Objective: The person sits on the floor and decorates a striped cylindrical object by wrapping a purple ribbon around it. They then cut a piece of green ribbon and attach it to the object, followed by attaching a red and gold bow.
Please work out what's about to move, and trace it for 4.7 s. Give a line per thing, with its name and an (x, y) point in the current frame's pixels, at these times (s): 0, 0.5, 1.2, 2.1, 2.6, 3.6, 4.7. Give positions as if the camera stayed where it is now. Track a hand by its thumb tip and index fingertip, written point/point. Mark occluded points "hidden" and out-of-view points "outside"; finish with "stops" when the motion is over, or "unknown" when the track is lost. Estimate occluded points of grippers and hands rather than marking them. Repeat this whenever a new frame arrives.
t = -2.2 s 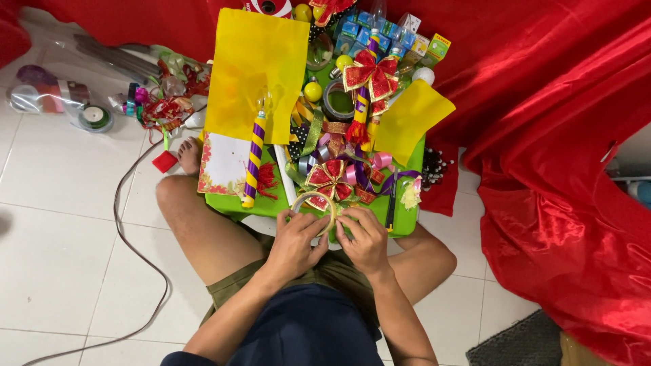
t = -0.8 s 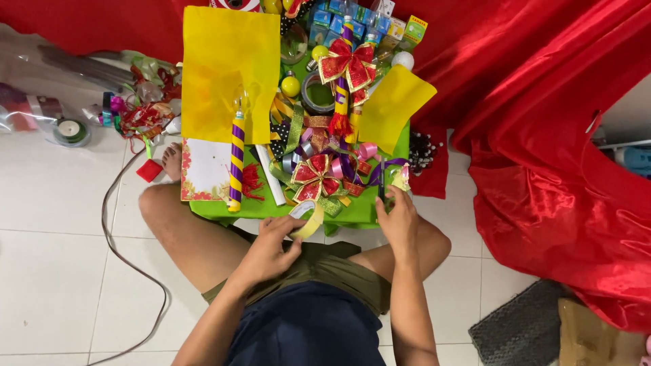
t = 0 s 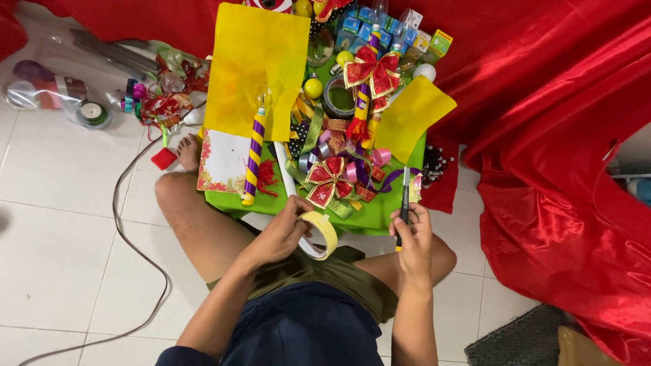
roll of yellow double-sided tape: (317, 235) (320, 240) (332, 222) (337, 216) (330, 213) (316, 211) (318, 209)
black and yellow craft knife: (404, 208) (360, 224) (356, 220) (352, 223) (370, 225) (350, 228) (342, 223)
left hand: (300, 223)/(308, 212) (312, 224)/(322, 215) (322, 217)/(327, 200) (336, 221)/(339, 215) (325, 211)/(330, 209) (316, 204)/(319, 201) (313, 210)/(319, 209)
right hand: (396, 219)/(406, 205) (338, 232)/(343, 217) (344, 222)/(346, 214) (342, 222)/(350, 214) (352, 228)/(363, 213) (347, 232)/(345, 221) (339, 230)/(340, 218)

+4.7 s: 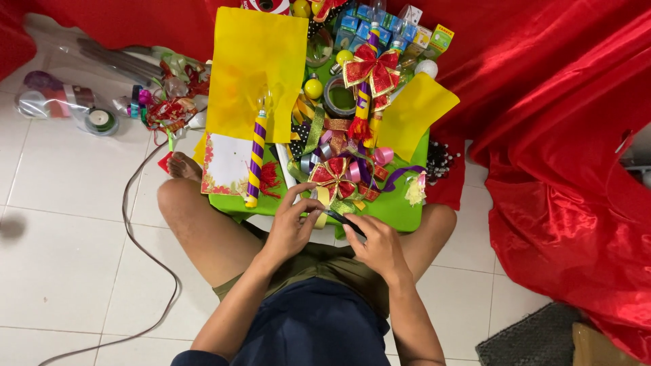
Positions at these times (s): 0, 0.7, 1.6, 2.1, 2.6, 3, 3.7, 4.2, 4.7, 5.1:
roll of yellow double-sided tape: (320, 207) (308, 204) (334, 218) (362, 212) (376, 201) stops
black and yellow craft knife: (345, 222) (350, 214) (389, 187) (388, 196) (388, 204) (387, 211) stops
small piece of double-sided tape: hidden hidden hidden hidden hidden (337, 218) (346, 221) (356, 214) stops
left hand: (316, 209)/(322, 207) (303, 204)/(309, 203) (331, 220)/(334, 215) (314, 223)/(316, 195) (288, 228)/(302, 195) (317, 245)/(335, 219) (318, 245)/(328, 210) (260, 204)/(237, 194) (255, 199)/(236, 189) (260, 198)/(245, 193)
right hand: (343, 228)/(343, 217) (351, 220)/(350, 211) (365, 209)/(371, 192) (377, 207)/(371, 193) (390, 198)/(397, 187) (341, 226)/(341, 213) (352, 218)/(350, 217) (362, 218)/(362, 211) stops

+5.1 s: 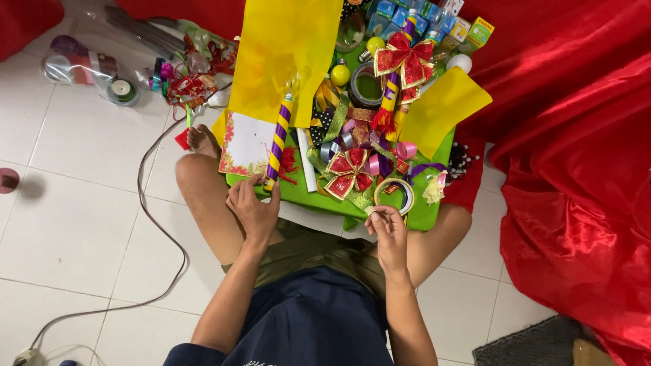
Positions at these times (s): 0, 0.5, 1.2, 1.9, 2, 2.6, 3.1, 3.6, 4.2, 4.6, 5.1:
red and gold bow: (349, 173) (349, 173) (349, 173) (349, 173) (349, 173) (349, 173) (348, 174) (351, 171) (342, 192) (339, 195) (338, 197)
small piece of double-sided tape: (369, 210) (369, 212) (336, 211) (333, 213) (333, 214) (323, 208) (310, 198) (319, 192) (328, 199) (331, 204) (332, 207)
left hand: (275, 185)/(261, 177) (311, 203)/(318, 197) (342, 222)/(339, 214) (332, 219)/(333, 214) (333, 218)/(333, 213) (323, 211)/(324, 204) (309, 198)/(305, 194) (319, 191)/(313, 185) (328, 200)/(322, 193) (329, 207)/(324, 197) (330, 210)/(327, 200)
right hand: (374, 216)/(375, 209) (376, 218)/(377, 212) (345, 244)/(344, 215) (338, 242)/(339, 215) (339, 243)/(339, 215) (352, 220)/(355, 206) (368, 181)/(371, 170) (360, 181)/(367, 174) (351, 204)/(356, 197) (346, 207)/(351, 201) (346, 209)/(351, 201)

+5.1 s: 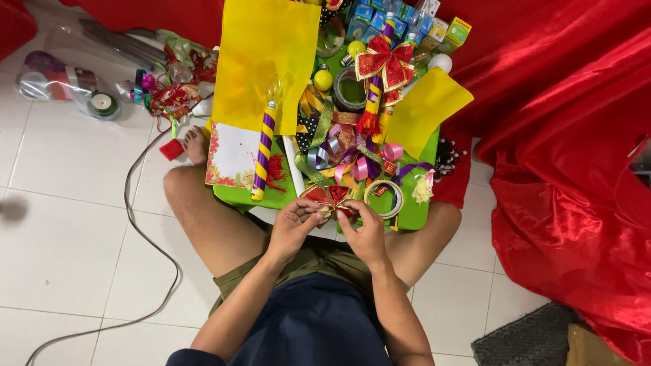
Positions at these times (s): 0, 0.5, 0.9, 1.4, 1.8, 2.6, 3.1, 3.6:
red and gold bow: (330, 200) (328, 202) (322, 205) (248, 144) (266, 140) (269, 143) stops
left hand: (322, 214)/(319, 204) (325, 219)/(319, 206) (321, 216)/(312, 208) (251, 155)/(253, 153) (264, 152)/(267, 156) (277, 169)/(275, 165) (273, 169)/(275, 164) (278, 171)/(279, 161)

